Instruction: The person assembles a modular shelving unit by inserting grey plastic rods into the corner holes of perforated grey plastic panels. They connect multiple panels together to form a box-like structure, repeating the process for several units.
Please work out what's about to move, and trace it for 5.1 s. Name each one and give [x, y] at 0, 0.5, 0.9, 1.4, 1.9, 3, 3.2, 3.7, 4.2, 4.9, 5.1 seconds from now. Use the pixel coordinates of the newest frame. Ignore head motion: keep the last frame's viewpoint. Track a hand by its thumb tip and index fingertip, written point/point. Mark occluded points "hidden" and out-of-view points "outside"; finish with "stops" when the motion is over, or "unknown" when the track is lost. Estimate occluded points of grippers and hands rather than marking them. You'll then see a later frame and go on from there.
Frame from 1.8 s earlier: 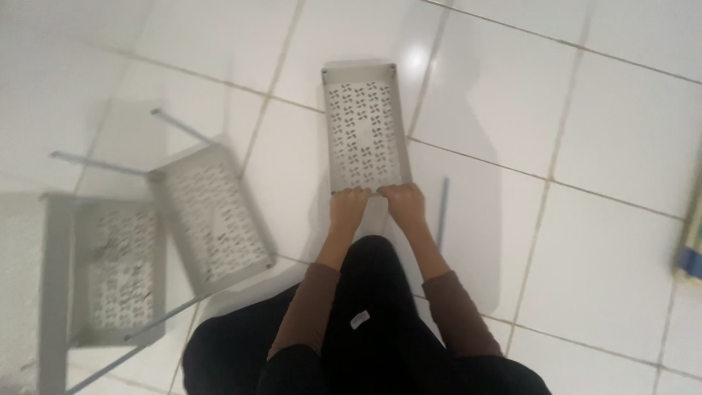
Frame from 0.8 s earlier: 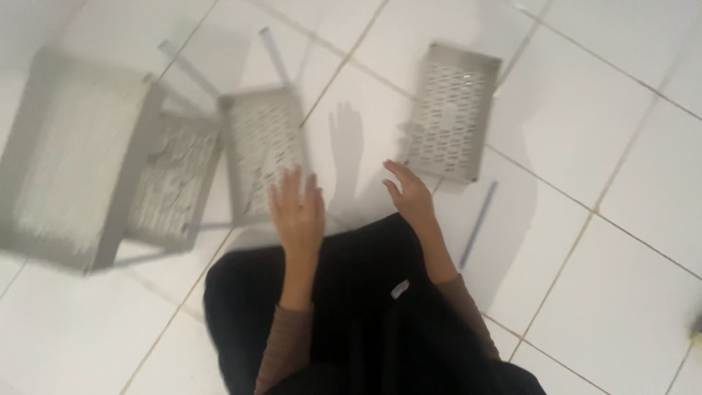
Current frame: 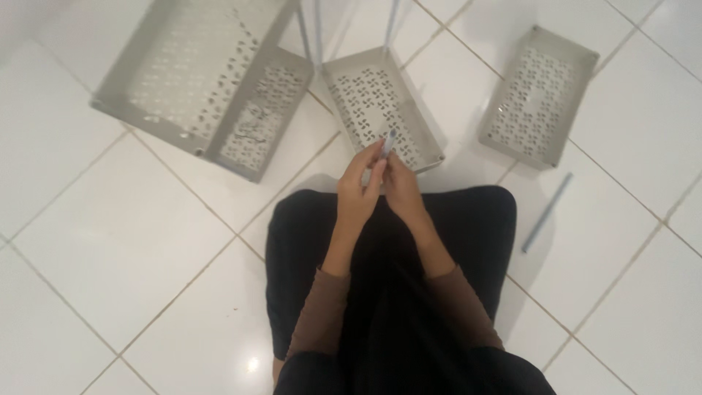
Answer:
grey perforated plastic tray: [381, 113] [408, 150] [407, 143] [416, 142] [414, 141] [415, 146] [418, 146] [415, 142] [405, 144] [400, 128] [400, 128]
blue-grey plastic rod: [380, 158] [432, 163] [443, 185] [446, 187] [444, 188] [426, 198] [432, 196] [419, 195] [507, 200] [595, 213] [594, 217]
left hand: [382, 163]/[377, 144] [413, 218]/[412, 209] [423, 226]/[422, 209] [423, 226]/[423, 217] [418, 223]/[421, 215] [415, 230]/[420, 217] [418, 233]/[420, 219] [413, 227]/[414, 213] [414, 225]/[414, 219] [546, 219]/[551, 212] [552, 220]/[559, 212]
right hand: [380, 162]/[378, 146] [428, 176]/[415, 182] [424, 177]/[422, 204] [424, 186]/[428, 207] [433, 192]/[426, 192] [416, 204]/[411, 206] [424, 203]/[415, 212] [409, 208]/[415, 198] [486, 211]/[470, 206] [577, 219]/[575, 213] [578, 219]/[587, 220]

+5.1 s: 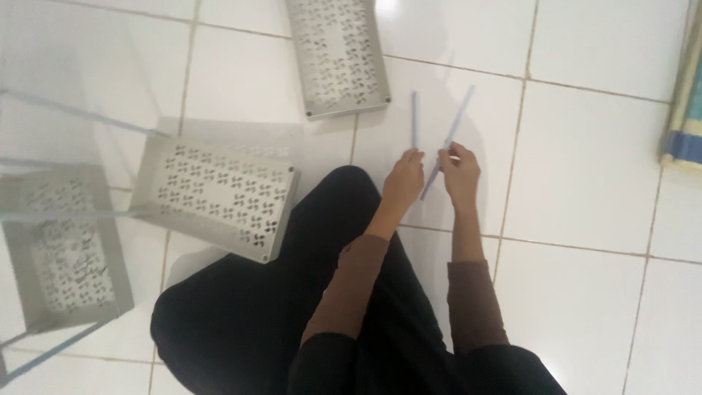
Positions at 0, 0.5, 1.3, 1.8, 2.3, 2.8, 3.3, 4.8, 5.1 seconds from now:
grey perforated plastic tray: [216, 196] [216, 196] [216, 196] [239, 188] [249, 206] [243, 189] [246, 184] [247, 179] [247, 176]
blue-grey plastic rod: [448, 143] [424, 147] [394, 161] stops
blue-grey plastic rod: [64, 215] [64, 215] [64, 215] [64, 215] [153, 245] [232, 230] [271, 231] [261, 236] [264, 232]
left hand: [421, 164]/[423, 152] [414, 162]/[418, 148] [268, 210]/[273, 187] [191, 265]/[174, 252] [210, 270]/[207, 260] [265, 271]/[254, 261] [291, 261]/[282, 255] stops
right hand: [442, 148]/[451, 140] [425, 151]/[429, 144] [330, 163]/[333, 160] [252, 228]/[248, 226] [295, 215]/[285, 211] [241, 236]/[240, 241] [266, 227]/[285, 247] [272, 247]/[271, 244] [274, 250]/[269, 244]

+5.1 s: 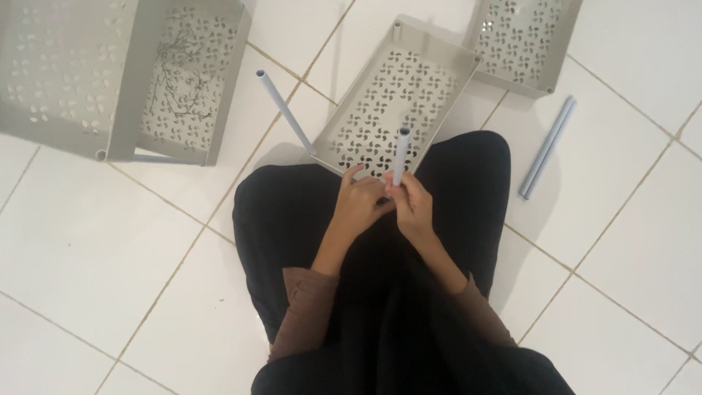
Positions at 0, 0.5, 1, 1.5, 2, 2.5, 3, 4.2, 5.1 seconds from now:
grey perforated plastic tray: [396, 104] [400, 103] [406, 91] [406, 91] [406, 91] [406, 91] [391, 94] [372, 107] [360, 100]
blue-grey plastic rod: [399, 162] [503, 95] [592, 138] [559, 131] [556, 137] [544, 142] stops
blue-grey plastic rod: [285, 111] [285, 111] [285, 111] [285, 111] [285, 111] [285, 111] [272, 96] [407, 148] [586, 144]
left hand: [396, 202]/[389, 194] [428, 196]/[406, 167] [575, 185]/[563, 155] [568, 173]/[552, 147] [560, 176]/[551, 148] [475, 155]/[445, 109] [298, 134]/[280, 113] [374, 205]/[372, 195] [546, 173]/[547, 153]
right hand: [391, 185]/[387, 176] [489, 132]/[478, 116] [554, 174]/[564, 166] [550, 165]/[548, 161] [539, 166]/[546, 159] [514, 137]/[525, 123] [343, 179]/[339, 158] [396, 165]/[383, 162] [564, 157]/[585, 148]

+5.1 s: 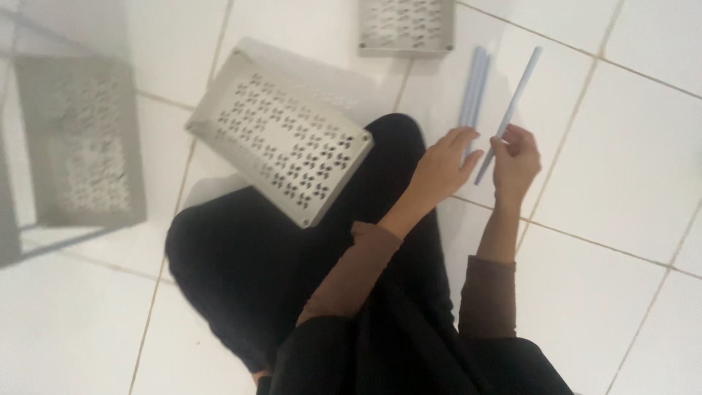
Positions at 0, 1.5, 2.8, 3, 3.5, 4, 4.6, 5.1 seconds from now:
grey perforated plastic tray: [281, 137] [279, 145] outside outside outside outside stops
blue-grey plastic rod: [508, 115] [461, 127] stops
two-tier grey plastic rack: [38, 148] [38, 148] [38, 148] [38, 148] [38, 148] [38, 148] [38, 148] [156, 60]
left hand: [479, 154]/[475, 134] [265, 191]/[231, 183] [247, 23]/[237, 7] [246, 22]/[238, 9] [265, 29]/[254, 17] [202, 134]/[180, 119] [82, 229]/[57, 200] [133, 195]/[115, 171]
right hand: [493, 132]/[510, 118] [353, 140]/[360, 115] [354, 10]/outside [347, 22]/outside [345, 39]/[355, 10] [318, 51]/[308, 30] [140, 197]/[112, 165] [181, 172]/[178, 162]

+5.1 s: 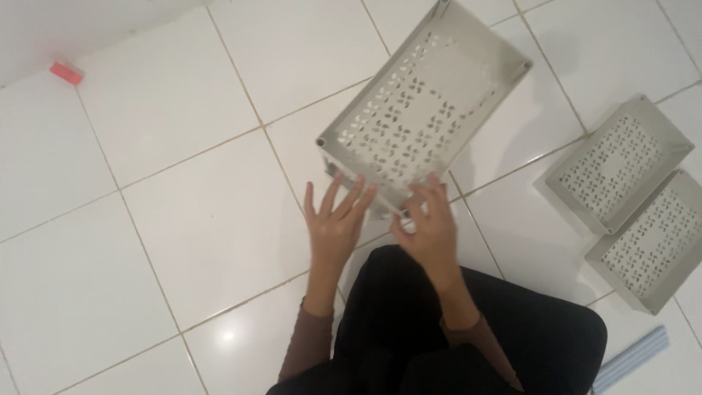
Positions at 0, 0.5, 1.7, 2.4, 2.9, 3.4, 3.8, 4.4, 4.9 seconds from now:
two-tier grey plastic rack: [422, 113] [437, 127] [455, 169] [453, 172] [488, 175] [482, 144] [434, 155] [430, 160] [428, 161]
left hand: [357, 204]/[372, 184] [424, 235]/[432, 221] [440, 230]/[430, 240] [425, 225]/[415, 243] [410, 259]/[391, 275] [393, 212]/[389, 199] [414, 181]/[393, 187] [460, 207]/[415, 226] [430, 208]/[405, 229]
right hand: [397, 213]/[406, 206] [448, 231]/[468, 225] [431, 255]/[436, 254] [416, 270]/[432, 264] [502, 234]/[476, 198] [461, 183]/[494, 151] [495, 217]/[513, 209] [449, 238]/[467, 230] [432, 240]/[439, 236]

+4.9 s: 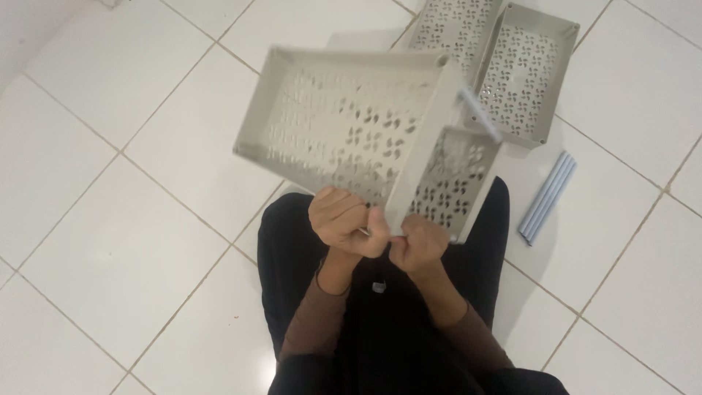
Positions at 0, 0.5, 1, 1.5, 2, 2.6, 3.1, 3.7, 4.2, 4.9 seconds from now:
two-tier grey plastic rack: [373, 148] [384, 148] [388, 153] [367, 158] [382, 156] [393, 130] [418, 160] [419, 134] [426, 148] [380, 140]
left hand: [376, 204]/[356, 230] [371, 220]/[351, 233] [359, 246]/[328, 243] [444, 226]/[408, 226] [456, 220]/[413, 249] [401, 214]/[374, 236] [340, 251]/[320, 253] [409, 200]/[395, 183] [405, 170]/[389, 173] [447, 221]/[422, 240]
right hand: [394, 229]/[402, 223] [388, 251]/[380, 248] [496, 208]/[500, 177] [447, 229]/[440, 221] [429, 235]/[433, 238] [455, 227]/[433, 205] [502, 157]/[578, 134] [442, 168]/[430, 164] [534, 199]/[566, 183] [414, 238]/[440, 209]

